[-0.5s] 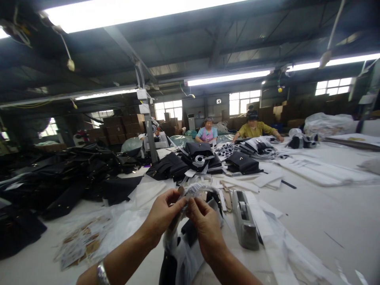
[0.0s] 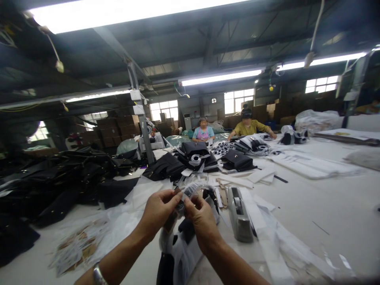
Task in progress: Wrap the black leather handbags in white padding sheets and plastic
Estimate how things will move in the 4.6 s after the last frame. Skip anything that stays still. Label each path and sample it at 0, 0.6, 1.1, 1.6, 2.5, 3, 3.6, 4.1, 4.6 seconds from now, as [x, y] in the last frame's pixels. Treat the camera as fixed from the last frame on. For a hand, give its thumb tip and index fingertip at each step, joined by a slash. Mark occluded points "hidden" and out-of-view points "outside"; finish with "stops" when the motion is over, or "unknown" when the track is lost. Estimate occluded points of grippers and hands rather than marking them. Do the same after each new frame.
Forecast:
black handbag with white-wrapped straps: [187, 236] [187, 241] [186, 237] [191, 226] [185, 220] [187, 221] [180, 228] [181, 229] [187, 227]
left hand: [183, 193]/[184, 201] [183, 199]/[186, 193] [183, 198]/[186, 192] [185, 195]/[184, 198] [184, 193]/[182, 194] [185, 195]/[183, 195] [188, 201]/[185, 198] [186, 199]/[186, 200] [185, 199]/[184, 198]
right hand: [185, 197]/[184, 199] [187, 196]/[185, 201] [188, 197]/[184, 195] [219, 196]/[217, 198] [242, 211]/[241, 215] [237, 226]/[236, 230] [185, 195]/[188, 209] [188, 201]/[188, 209] [189, 201]/[184, 207]

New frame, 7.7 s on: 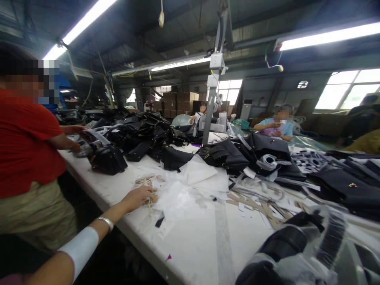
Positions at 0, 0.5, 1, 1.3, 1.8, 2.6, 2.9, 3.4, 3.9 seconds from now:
paper hang tags on a string: [150, 198] [148, 192] [180, 171] [317, 273] outside outside outside outside hidden
left hand: [152, 198]/[152, 195] [148, 177]/[147, 176] [186, 149]/[184, 149] [339, 244]/[302, 223] outside/[369, 262] outside outside/[313, 268] unknown

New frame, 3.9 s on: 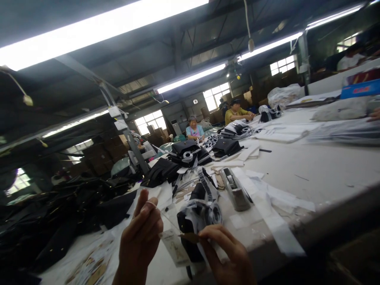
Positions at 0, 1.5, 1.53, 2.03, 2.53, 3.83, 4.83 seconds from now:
black handbag with white-wrapped straps: [199, 214] [199, 214] [199, 214] [199, 214] [194, 224] [197, 226] [197, 226]
paper hang tags on a string: [181, 243] [196, 242] [196, 243] [223, 249] [201, 222] [183, 208] [172, 207]
left hand: [147, 210]/[145, 193] [178, 214]/[178, 198] [181, 215]/[181, 200] [172, 224]/[177, 218] [187, 205]/[191, 205] [171, 207]/[176, 197] [169, 215]/[171, 203]
right hand: [205, 242]/[200, 240] [190, 257]/[193, 215] [186, 261]/[191, 213] [206, 229]/[210, 243] [189, 205]/[193, 218] [183, 209]/[184, 207] [182, 196]/[184, 188]

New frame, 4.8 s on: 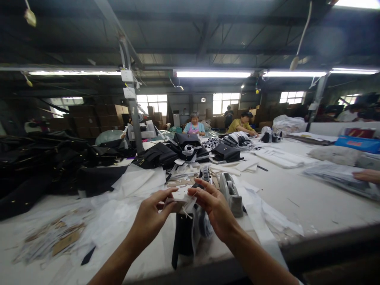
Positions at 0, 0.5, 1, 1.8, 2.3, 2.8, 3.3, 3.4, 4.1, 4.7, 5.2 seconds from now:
paper hang tags on a string: [182, 196] [182, 203] [186, 199] [186, 198] [178, 202] [174, 202] [173, 198] [176, 200] [179, 198] [167, 209] [164, 224]
left hand: [177, 203]/[179, 191] [186, 202]/[189, 193] [187, 200]/[188, 200] [185, 196]/[187, 194] [173, 201]/[169, 193] [166, 201]/[158, 194] [166, 194]/[159, 186] [168, 196]/[161, 189] [180, 193]/[172, 183] [167, 209]/[156, 198] [162, 226]/[147, 217]
right hand: [198, 188]/[196, 180] [184, 202]/[184, 183] [197, 203]/[191, 182] [188, 195]/[189, 178] [194, 199]/[193, 189] [195, 200]/[192, 191] [195, 205]/[190, 195] [196, 205]/[192, 196] [197, 216]/[197, 205] [192, 212]/[189, 202] [187, 213]/[183, 207]

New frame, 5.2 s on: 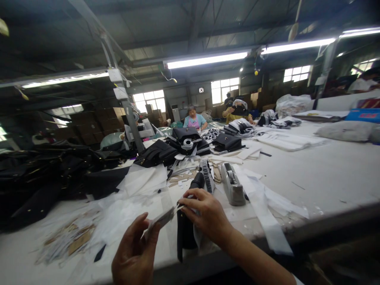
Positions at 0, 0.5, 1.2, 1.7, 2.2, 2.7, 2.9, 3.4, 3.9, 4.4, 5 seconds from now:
paper hang tags on a string: [160, 221] [160, 218] [161, 219] [161, 209] [162, 203] [176, 198] [191, 213] [184, 219] [174, 225] [168, 224] [185, 226]
left hand: [157, 223]/[143, 215] [156, 218]/[144, 209] [154, 221]/[149, 214] [154, 209]/[147, 200] [157, 201]/[156, 199] [169, 235]/[171, 229] [161, 209]/[162, 200] [180, 207]/[182, 199] [175, 208]/[178, 206] [175, 208]/[183, 204] [179, 206]/[186, 203]
right hand: [184, 207]/[179, 202] [179, 211]/[172, 211] [184, 210]/[181, 211] [178, 202]/[175, 205] [182, 197]/[181, 199] [182, 191]/[181, 194] [180, 194]/[180, 197] [189, 208]/[188, 194] [196, 204]/[196, 191] [195, 205]/[193, 198] [194, 210]/[193, 206]

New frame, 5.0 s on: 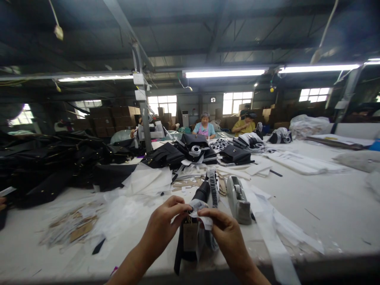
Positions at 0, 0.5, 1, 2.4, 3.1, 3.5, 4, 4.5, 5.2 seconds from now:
paper hang tags on a string: [190, 235] [186, 225] [184, 227] [185, 226] [182, 197] [185, 204] [200, 233] [191, 248] [169, 245]
left hand: [185, 213]/[192, 211] [181, 207]/[185, 210] [180, 207]/[184, 204] [185, 211]/[180, 188] [177, 200]/[167, 185] [160, 214]/[156, 197] [198, 234]/[182, 198] [191, 234]/[188, 225] [182, 214]/[180, 208]
right hand: [201, 220]/[200, 216] [200, 200]/[198, 199] [193, 204]/[191, 209] [186, 204]/[183, 207] [191, 205]/[189, 207] [194, 205]/[192, 206] [200, 212]/[192, 201] [190, 248]/[188, 239] [182, 220]/[178, 205]

